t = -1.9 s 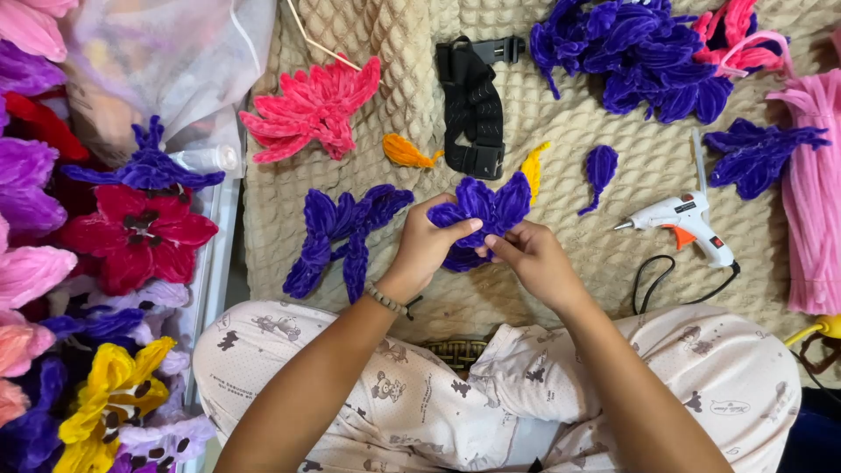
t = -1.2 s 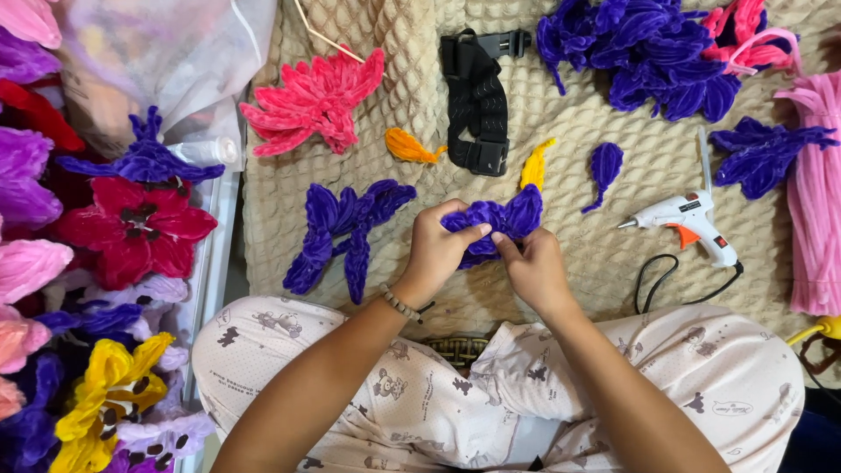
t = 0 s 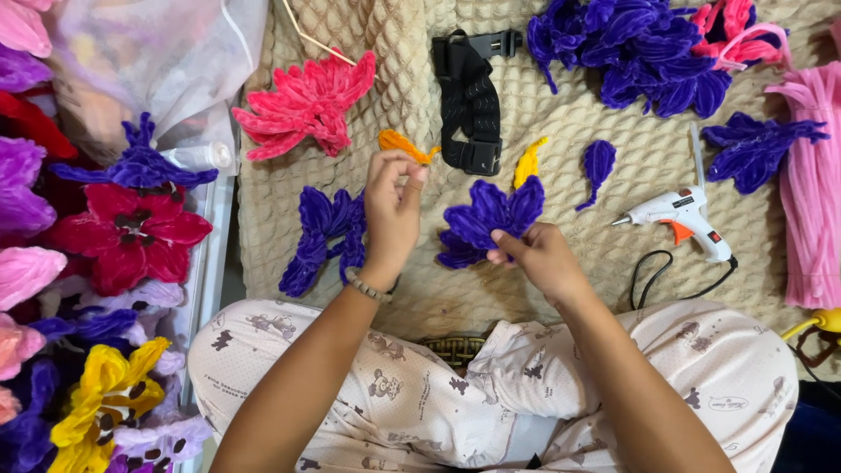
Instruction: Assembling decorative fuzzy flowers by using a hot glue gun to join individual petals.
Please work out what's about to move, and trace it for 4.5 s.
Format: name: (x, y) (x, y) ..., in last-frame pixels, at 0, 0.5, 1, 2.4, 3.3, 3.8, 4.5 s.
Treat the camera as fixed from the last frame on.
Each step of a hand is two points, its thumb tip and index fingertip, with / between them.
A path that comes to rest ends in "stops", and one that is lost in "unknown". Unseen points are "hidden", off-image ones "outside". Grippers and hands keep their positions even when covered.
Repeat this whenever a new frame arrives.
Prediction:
purple fuzzy three-petal fan: (494, 215) (528, 207) (506, 187) stops
small purple fuzzy petal cluster: (460, 251) (475, 246) (474, 260) (482, 236) (482, 232) stops
white hot glue gun: (678, 214) (678, 214) (656, 207) (557, 170) (556, 167) (562, 166) (569, 167)
left hand: (420, 168)/(419, 179) (475, 264)/(457, 222) (469, 247)/(461, 251) (489, 233)/(493, 224) (492, 233)/(495, 223) stops
right hand: (493, 235)/(493, 245) (537, 226)/(553, 222) (633, 210)/(653, 183) (546, 216)/(586, 177) (561, 201)/(588, 177) (571, 197)/(593, 174) (582, 195)/(599, 175)

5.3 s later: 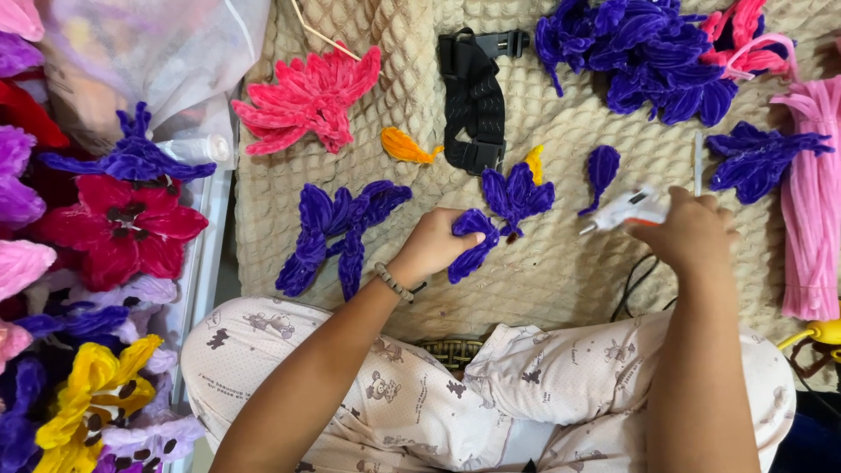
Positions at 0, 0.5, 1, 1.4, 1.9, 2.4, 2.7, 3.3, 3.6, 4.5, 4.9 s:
small purple fuzzy petal cluster: (473, 243) (485, 256) (483, 256) (480, 255) (457, 246) (452, 230) (452, 228) (459, 230) (459, 229) (485, 285) (485, 280)
left hand: (485, 236)/(480, 241) (497, 255)/(493, 250) (494, 251)/(478, 260) (492, 252)/(480, 258) (465, 241)/(457, 240) (449, 235)/(445, 238) (449, 236)/(445, 243) (443, 241)/(448, 243) (457, 237)/(454, 242) (505, 294)/(503, 285) (507, 285)/(508, 274)
right hand: (627, 227)/(672, 199) (500, 230)/(499, 231) (743, 185)/(729, 191) (740, 160)/(737, 167) unknown

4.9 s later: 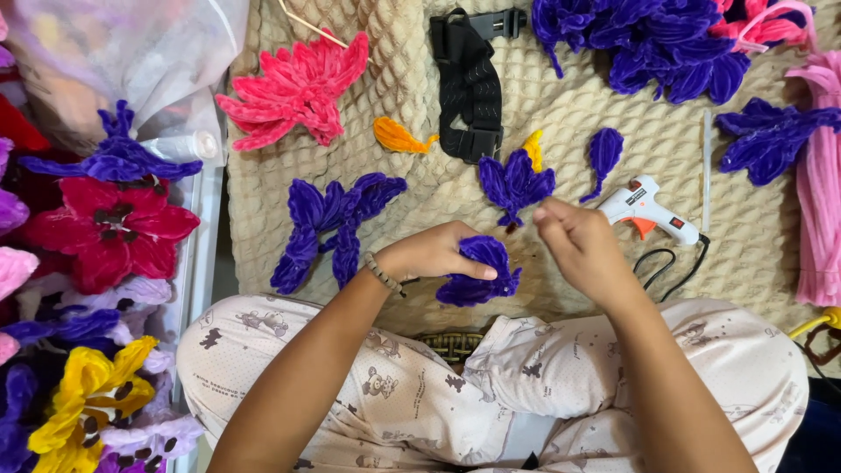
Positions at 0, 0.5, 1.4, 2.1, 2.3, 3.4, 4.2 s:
small purple fuzzy petal cluster: (480, 272) (480, 269) (478, 258) (481, 250) (483, 249) (478, 240) (476, 233)
left hand: (501, 277)/(504, 265) (502, 271)/(503, 261) (496, 256)/(499, 248) (496, 246)/(502, 236) (496, 247)/(485, 251) (494, 240)/(495, 227) (487, 229)/(487, 217)
right hand: (540, 217)/(538, 238) (539, 220)/(539, 226) (548, 209)/(547, 229) (555, 198)/(550, 207) (593, 175)/(582, 187) (516, 224)/(514, 221) (586, 187)/(577, 199)

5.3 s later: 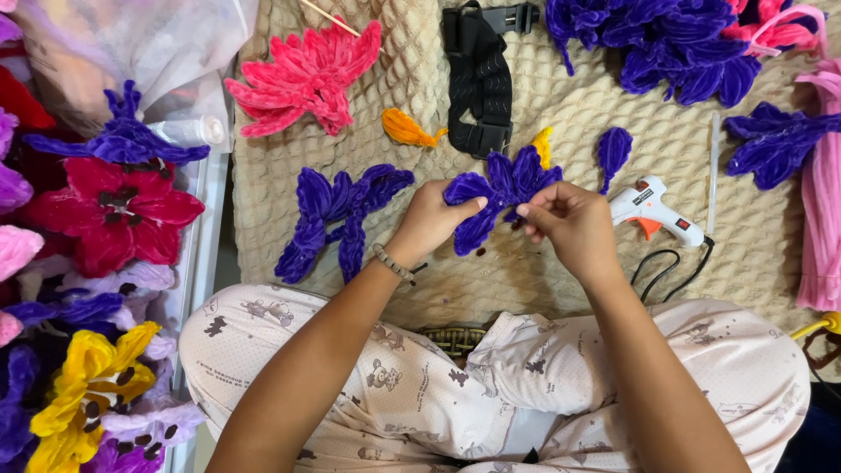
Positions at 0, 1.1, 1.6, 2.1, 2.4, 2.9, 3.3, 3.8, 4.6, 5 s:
small purple fuzzy petal cluster: (474, 210) (475, 210) (479, 213) (474, 221) (476, 224) (478, 225) (484, 224) (493, 229) stops
white hot glue gun: (648, 208) (648, 208) (648, 208) (648, 208) (648, 208) (644, 208) (587, 182) (578, 151) (585, 152) (578, 152)
left hand: (485, 206)/(482, 199) (488, 205)/(484, 198) (493, 207)/(488, 199) (484, 216)/(485, 208) (486, 217)/(487, 212) (486, 216)/(486, 217) (493, 215)/(494, 220) (499, 226)/(501, 214) stops
right hand: (521, 210)/(530, 211) (520, 211)/(519, 202) (530, 209)/(532, 222) (619, 182)/(616, 206) (688, 216)/(677, 189) (665, 213)/(677, 210) (586, 231)/(623, 197) (570, 198)/(611, 176) (559, 192)/(611, 169) (573, 187)/(611, 170)

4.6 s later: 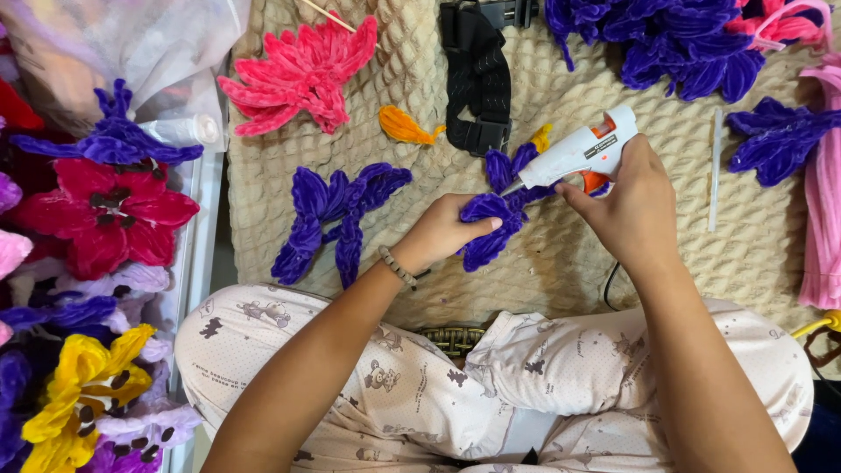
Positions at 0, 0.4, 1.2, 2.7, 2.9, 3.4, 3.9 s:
purple fuzzy three-petal fan: (511, 176) (511, 176) (511, 176) (511, 176) (511, 176) (519, 179) (565, 165)
small purple fuzzy petal cluster: (490, 229) (490, 229) (488, 229) (487, 223) (479, 220) (465, 214) (470, 213)
white hot glue gun: (585, 150) (577, 150) (580, 149) (587, 154) (608, 167) (652, 217) (652, 217)
left hand: (498, 224)/(497, 213) (499, 226)/(498, 217) (495, 224)/(496, 215) (496, 213)/(488, 224) (490, 211)/(485, 220) (474, 208)/(467, 205) (483, 207)/(480, 203)
right hand: (558, 190)/(612, 166) (573, 184)/(611, 167) (587, 180)/(611, 169) (600, 187)/(620, 183) (622, 207)/(641, 192) (521, 199)/(532, 214) (546, 189)/(553, 190)

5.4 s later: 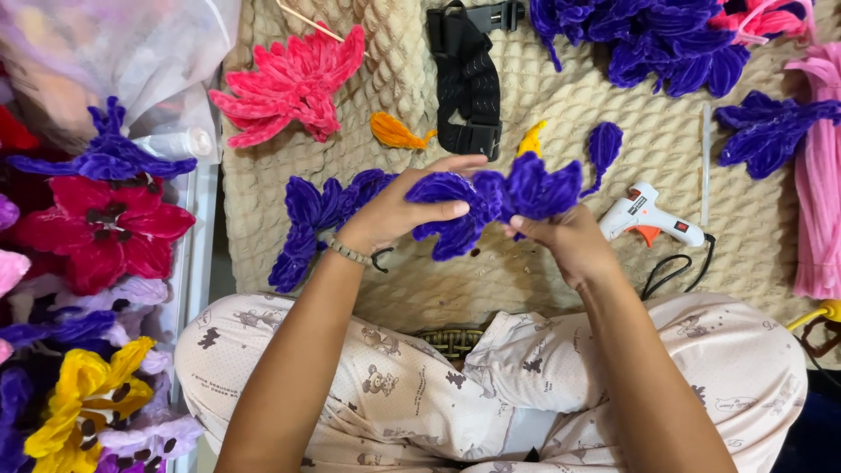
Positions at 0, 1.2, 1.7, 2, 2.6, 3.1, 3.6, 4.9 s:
purple fuzzy three-petal fan: (535, 192) (509, 205) (555, 171) (542, 181) (540, 184) (535, 187) (529, 193) (524, 195)
small purple fuzzy petal cluster: (453, 213) (450, 203) (473, 224) (478, 230) (475, 229) (474, 230) (472, 232) (468, 233)
left hand: (473, 212)/(481, 199) (469, 196)/(471, 179) (490, 219)/(490, 208) (492, 226)/(494, 217) stops
right hand: (506, 217)/(514, 208) (494, 241)/(489, 242) (527, 196)/(524, 190) (507, 200)/(515, 189) (512, 209)/(518, 193) (508, 213)/(516, 192) (502, 216)/(512, 193) (492, 220)/(502, 204)

